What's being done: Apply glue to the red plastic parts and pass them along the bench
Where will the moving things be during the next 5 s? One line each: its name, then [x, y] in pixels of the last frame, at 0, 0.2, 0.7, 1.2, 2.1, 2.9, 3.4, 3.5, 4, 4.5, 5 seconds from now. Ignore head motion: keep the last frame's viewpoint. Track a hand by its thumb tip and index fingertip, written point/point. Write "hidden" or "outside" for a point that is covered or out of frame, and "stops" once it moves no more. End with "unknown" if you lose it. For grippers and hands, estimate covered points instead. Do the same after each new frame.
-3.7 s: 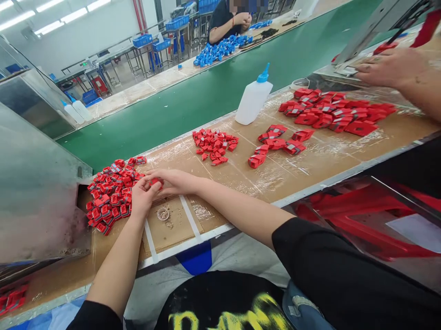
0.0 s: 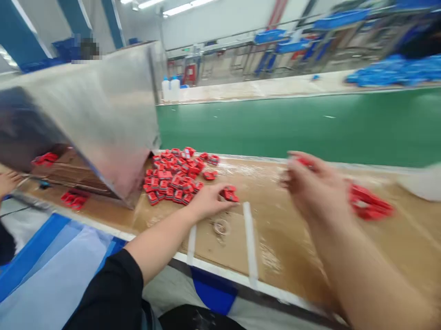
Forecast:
red plastic block part: [229, 194] [231, 191] [235, 191] [237, 192] [235, 189] [236, 192] [236, 191] [237, 185] hidden hidden hidden
red plastic block part: [209, 174] [209, 174] [209, 174] [209, 174] [209, 174] [209, 174] [209, 174] [209, 174] [217, 170] [221, 193] [223, 196]
small red plastic cap: [305, 162] [246, 181] hidden hidden hidden hidden hidden hidden hidden hidden hidden
left hand: [242, 206]/[237, 191] [242, 202]/[240, 188] [242, 191]/[245, 189] [246, 198]/[243, 187] [240, 183]/[241, 177] [241, 190]/[241, 188] [247, 196]/[241, 184] [250, 195]/[244, 183] [220, 175]/[222, 172] [229, 200]/[233, 186] [232, 206]/[228, 194]
right hand: [278, 164]/[271, 158] [247, 182]/[239, 179] [233, 196]/[226, 184] [236, 204]/[230, 177] [238, 189]/[233, 183] [241, 196]/[233, 187] [236, 203]/[229, 177] [236, 197]/[229, 178] [381, 230]/[400, 221] [233, 219]/[241, 226] [246, 192]/[260, 204]

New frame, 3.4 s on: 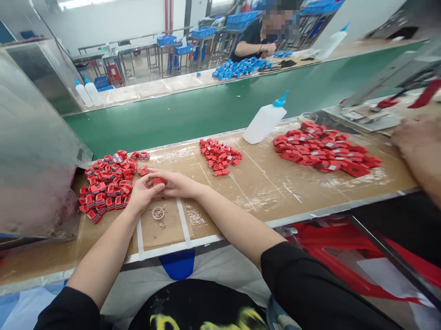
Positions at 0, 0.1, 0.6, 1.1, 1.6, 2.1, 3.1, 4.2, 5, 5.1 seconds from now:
red plastic block part: [143, 171] [143, 171] [147, 169] [156, 187] [158, 188] [159, 188] [150, 172] [149, 183] [153, 182] [153, 183]
small red plastic cap: hidden hidden hidden hidden hidden hidden hidden [170, 175] [153, 178] [153, 178]
left hand: [164, 184]/[162, 174] [166, 183]/[163, 174] [148, 172]/[148, 169] [160, 190]/[160, 178] [164, 194]/[159, 186] [165, 194]/[159, 187] [150, 175]/[152, 170] [140, 167]/[152, 176] [149, 170]/[155, 176] [149, 170]/[155, 177]
right hand: [161, 192]/[148, 174] [160, 187]/[149, 175] [230, 174]/[236, 166] [162, 206]/[170, 209] [166, 180]/[177, 185] [169, 181]/[180, 186] [217, 174]/[216, 174] [164, 180]/[164, 178] [155, 178]/[158, 180] [155, 178]/[157, 177]

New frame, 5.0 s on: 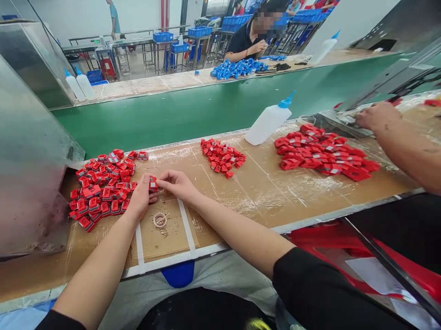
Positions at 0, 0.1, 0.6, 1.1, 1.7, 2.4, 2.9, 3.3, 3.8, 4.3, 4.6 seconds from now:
thin wooden glue stick: hidden hidden hidden hidden [164, 213] [167, 183] [167, 185] [162, 211] hidden hidden hidden
red plastic block part: [153, 186] [153, 187] [150, 184] [186, 189] [310, 178] stops
red plastic block part: hidden hidden hidden hidden [153, 176] [157, 189] [156, 189] [155, 186] [155, 182] [148, 187] [149, 188]
small red plastic cap: hidden hidden hidden hidden hidden hidden hidden hidden hidden [166, 164] [160, 177]
left hand: [149, 173]/[155, 180] [150, 173]/[156, 181] [158, 179]/[155, 182] [170, 176]/[166, 171] [165, 179]/[157, 170] [165, 196]/[161, 181] [165, 197]/[161, 182] [166, 192]/[157, 179] [154, 180]/[156, 174] [142, 174]/[156, 183] [143, 174]/[156, 190]
right hand: [156, 182]/[159, 184] [156, 182]/[158, 181] [157, 183]/[145, 175] [191, 201]/[187, 187] [162, 218]/[172, 218] [170, 178]/[181, 186] [170, 179]/[182, 186] [161, 212]/[179, 213] [225, 177]/[233, 178] [162, 168]/[159, 167] [157, 186]/[151, 179]

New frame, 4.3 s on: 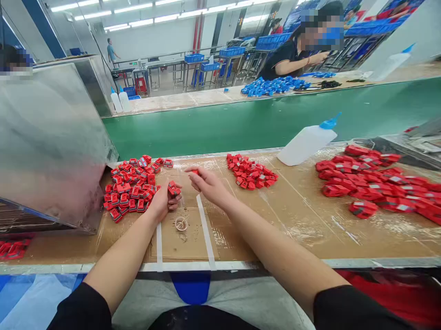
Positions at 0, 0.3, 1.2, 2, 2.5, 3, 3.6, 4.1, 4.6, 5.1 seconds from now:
red plastic block part: [174, 191] [174, 192] [179, 190] [185, 194] [179, 189] [180, 191] [183, 192] [185, 189] [188, 192] hidden
red plastic block part: [167, 163] [167, 163] [167, 163] [167, 163] [167, 163] [167, 163] [167, 163] [167, 163] [167, 163] [173, 171]
small red plastic cap: [194, 171] [187, 182] hidden hidden hidden hidden hidden hidden hidden hidden
left hand: [170, 178]/[181, 188] [171, 178]/[180, 194] [190, 195]/[187, 188] [193, 195]/[194, 188] [185, 190]/[187, 189] [189, 192]/[188, 191] [193, 196]/[190, 187] [194, 195]/[192, 185] [197, 195]/[194, 188] [171, 168]/[174, 168]
right hand: [190, 175]/[186, 173] [184, 190]/[179, 183] [181, 199]/[173, 181] [187, 191]/[180, 191] [188, 199]/[182, 190] [185, 200]/[178, 195] [185, 207]/[175, 184] [186, 207]/[178, 181] [188, 199]/[184, 185] unknown

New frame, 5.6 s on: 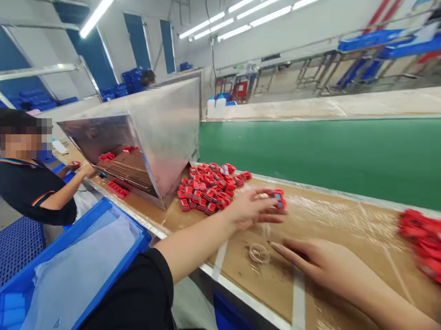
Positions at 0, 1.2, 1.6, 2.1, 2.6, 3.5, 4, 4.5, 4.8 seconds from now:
thin wooden glue stick: [266, 243] [300, 218] [297, 216] [299, 223] hidden hidden hidden hidden hidden
red plastic block part: [277, 200] [280, 215] [280, 216] [276, 211] [272, 211] [283, 218] [275, 215] [285, 213] [285, 215]
left hand: [285, 199]/[276, 193] [283, 228]/[284, 208] [282, 228]/[283, 209] [283, 226]/[281, 204] [285, 224]/[282, 204] [295, 234]/[300, 218] [294, 234]/[295, 215] [299, 217]/[297, 213] [305, 230]/[302, 217]
right hand: [274, 243]/[294, 261] [311, 217]/[332, 238] [306, 216]/[328, 236] [301, 224]/[328, 246] [427, 249]/[431, 252] [301, 222]/[295, 214] [294, 224]/[281, 217] [290, 228]/[289, 203] [282, 232]/[278, 203]

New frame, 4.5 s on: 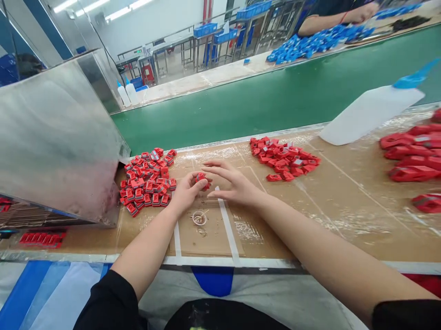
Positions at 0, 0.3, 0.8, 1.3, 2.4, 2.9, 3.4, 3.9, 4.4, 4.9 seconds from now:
left hand: [208, 181]/[208, 176] [214, 189]/[211, 178] [216, 187]/[213, 178] [187, 187]/[187, 174] [208, 195]/[201, 182] [209, 193]/[200, 180] [209, 189]/[199, 175] [209, 193]/[205, 177] [207, 190]/[205, 175] [210, 190]/[207, 179]
right hand: [207, 192]/[199, 173] [205, 197]/[194, 176] [202, 198]/[193, 177] [305, 190]/[313, 179] [209, 178]/[223, 184] [212, 177]/[228, 185] [249, 185]/[252, 179] [207, 180]/[200, 174] [204, 189]/[201, 184] [199, 201]/[188, 179]

